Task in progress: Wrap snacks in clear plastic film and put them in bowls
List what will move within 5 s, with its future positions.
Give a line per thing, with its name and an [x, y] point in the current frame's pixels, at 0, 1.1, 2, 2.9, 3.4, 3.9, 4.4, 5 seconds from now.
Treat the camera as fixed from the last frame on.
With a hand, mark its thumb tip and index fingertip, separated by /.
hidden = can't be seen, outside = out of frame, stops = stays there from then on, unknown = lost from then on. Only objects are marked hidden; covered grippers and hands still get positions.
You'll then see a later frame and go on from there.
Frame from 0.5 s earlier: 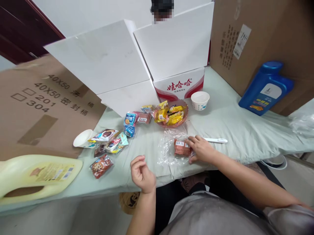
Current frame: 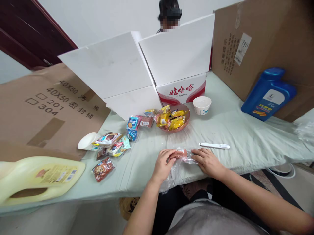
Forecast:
brown snack packet: [177, 155] [169, 118] stops
clear plastic film: [179, 164] [183, 160] [182, 168] [188, 164] [188, 162] [187, 165] [187, 162] [188, 166]
left hand: [173, 157]/[176, 151] [172, 191]/[173, 178] [166, 164]/[165, 163] [166, 156]/[166, 156] [172, 156]/[171, 157] [185, 167]/[183, 170] [185, 168]/[184, 169] [180, 164]/[180, 164]
right hand: [197, 161]/[190, 157] [208, 158]/[199, 155] [205, 182]/[205, 180] [210, 158]/[209, 158] [208, 165]/[205, 163] [200, 156]/[203, 151] [207, 140]/[204, 138] [206, 162]/[203, 158]

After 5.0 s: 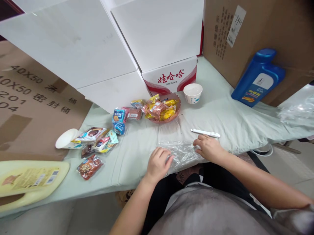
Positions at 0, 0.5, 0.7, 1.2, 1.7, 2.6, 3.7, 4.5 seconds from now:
left hand: [171, 155]/[171, 155] [164, 152]/[166, 153] [167, 155]/[172, 145] [167, 153]/[166, 152] [164, 148]/[164, 147] [187, 167]/[187, 146] [180, 158]/[184, 149] [158, 171]/[158, 171]
right hand: [197, 150]/[194, 146] [199, 151]/[196, 149] [200, 152]/[197, 153] [207, 149]/[203, 143] [202, 142]/[197, 136] [189, 159]/[183, 145] [206, 159]/[201, 157] [206, 151]/[201, 152]

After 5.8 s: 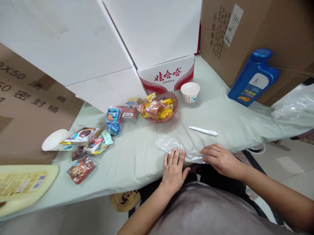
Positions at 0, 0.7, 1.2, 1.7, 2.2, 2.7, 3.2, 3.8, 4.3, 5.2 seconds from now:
clear plastic film: [184, 151] [179, 147] [181, 145] [175, 149] [173, 155] [171, 156] [174, 153] [178, 121] hidden hidden
blue snack packet: [113, 128] [113, 128] [113, 128] [113, 128] [113, 128] [113, 128] [113, 128] [113, 128] [113, 128] [141, 136]
left hand: [187, 166]/[185, 152] [189, 174]/[188, 157] [176, 166]/[171, 152] [175, 153]/[175, 151] [170, 149]/[168, 148] [169, 150]/[169, 147] [174, 155]/[175, 149] [168, 151]/[170, 144] [167, 151]/[172, 147] [124, 125]/[110, 118]
right hand: [210, 159]/[203, 160] [171, 135]/[168, 136] [172, 132]/[171, 132] [179, 129]/[181, 128] [180, 174]/[174, 148] [169, 154]/[168, 152] [172, 141]/[172, 142] [185, 120]/[179, 122] [183, 104]/[187, 98] [198, 139]/[196, 136]

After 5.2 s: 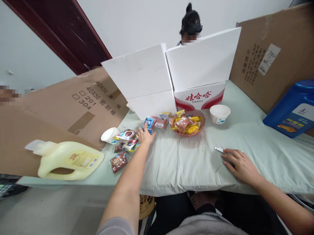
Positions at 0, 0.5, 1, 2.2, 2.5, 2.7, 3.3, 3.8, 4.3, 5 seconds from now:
blue snack packet: [169, 146] [183, 154] [193, 162] [199, 157] [199, 157] [199, 156] [198, 154] [168, 130] [190, 113] [190, 113]
clear plastic film: hidden [183, 153] [192, 162] [191, 157] [197, 158] [196, 162] [198, 171] [195, 166] [196, 164] [194, 158]
white utility knife: [222, 151] [222, 151] hidden [229, 151] [239, 150] stops
left hand: [155, 133]/[146, 125] [182, 153]/[179, 149] [189, 163]/[189, 157] [167, 158]/[164, 156] [194, 167]/[194, 157] [196, 176]/[199, 176] [197, 161]/[199, 151] [167, 134]/[165, 131] [194, 123]/[195, 120] [188, 187]/[190, 173]
right hand: [224, 162]/[222, 158] [226, 160]/[222, 156] [204, 165]/[195, 162] [230, 154]/[226, 152] [208, 164]/[202, 158] [213, 177]/[207, 177] [207, 166]/[205, 152] [210, 170]/[208, 159] [212, 170]/[209, 160] [216, 197]/[208, 177]

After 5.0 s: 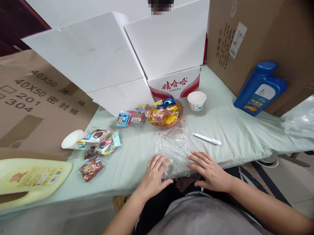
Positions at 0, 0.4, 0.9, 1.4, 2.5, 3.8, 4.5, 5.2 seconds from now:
clear plastic film: [175, 149] [177, 156] [179, 157] [180, 152] [184, 152] [185, 151] [183, 151] [193, 161]
left hand: [170, 177]/[171, 164] [155, 178]/[160, 180] [159, 163]/[162, 163] [157, 148]/[158, 149] [188, 165]/[187, 149] [161, 159]/[163, 158] [176, 155]/[175, 147] [192, 170]/[194, 162]
right hand: [196, 180]/[187, 164] [207, 163]/[200, 164] [204, 158]/[198, 157] [201, 143]/[199, 144] [201, 138]/[202, 133] [211, 148]/[208, 148] [192, 158]/[191, 145] [221, 171]/[209, 171]

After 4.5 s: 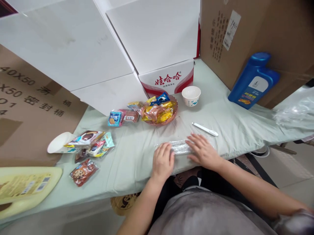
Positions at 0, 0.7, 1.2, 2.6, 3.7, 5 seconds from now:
clear plastic film: [180, 148] [189, 158] [186, 147] [180, 142] [179, 143] hidden
left hand: [172, 152]/[171, 144] [189, 166]/[190, 158] [185, 172]/[181, 149] [179, 150]/[181, 145] [177, 151]/[182, 145] [174, 148]/[175, 145]
right hand: [189, 155]/[187, 142] [217, 165]/[206, 166] [186, 139]/[181, 134] [186, 162]/[182, 156] [177, 138]/[179, 137] [181, 106]/[186, 100]

